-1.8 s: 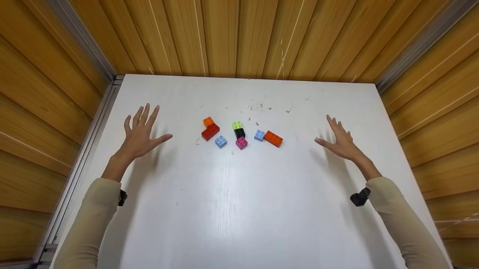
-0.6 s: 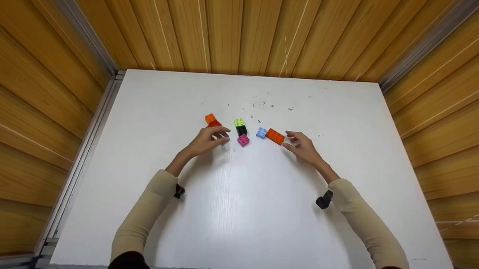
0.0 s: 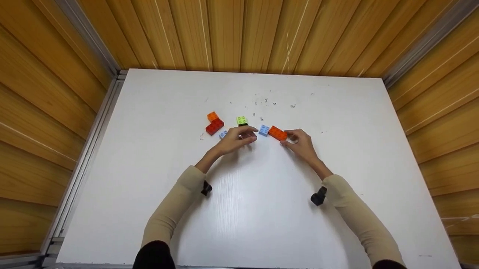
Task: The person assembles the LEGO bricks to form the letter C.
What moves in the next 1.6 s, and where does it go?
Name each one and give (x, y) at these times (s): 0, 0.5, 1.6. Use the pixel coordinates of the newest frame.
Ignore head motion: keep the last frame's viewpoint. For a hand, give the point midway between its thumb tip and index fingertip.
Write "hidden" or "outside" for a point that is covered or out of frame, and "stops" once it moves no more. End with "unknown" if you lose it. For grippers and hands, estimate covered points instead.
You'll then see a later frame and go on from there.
long orange brick: (278, 134) (275, 142) (247, 159)
left hand: (260, 138) (261, 148) (244, 161)
right hand: (288, 140) (285, 147) (257, 162)

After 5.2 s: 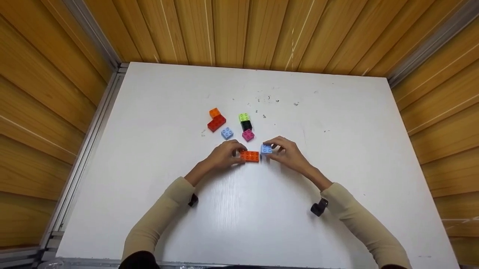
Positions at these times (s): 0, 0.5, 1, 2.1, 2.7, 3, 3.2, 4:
left hand: (250, 159) (250, 158) (250, 159) (250, 159) (245, 151) (232, 136) (232, 136) (234, 140)
right hand: (269, 153) (263, 159) (263, 158) (262, 159) stops

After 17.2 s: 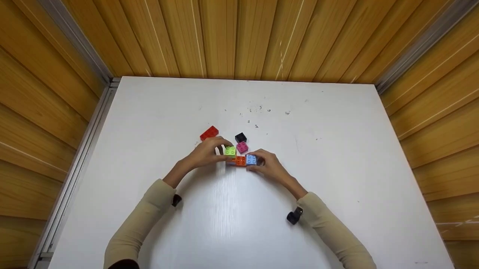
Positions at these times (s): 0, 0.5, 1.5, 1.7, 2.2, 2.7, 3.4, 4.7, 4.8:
left hand: (236, 156) (237, 157) (237, 159) (237, 159) (238, 159) (239, 160) (236, 157) (242, 139) (242, 140)

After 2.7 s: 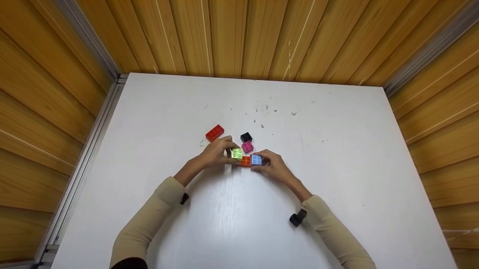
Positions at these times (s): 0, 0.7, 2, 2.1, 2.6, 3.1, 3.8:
black square brick: (245, 137) (245, 137) (245, 137) (245, 138) (243, 136) (244, 134) (237, 133)
left hand: (244, 160) (241, 157) (248, 139) (248, 140) (246, 138) (246, 136) (240, 137)

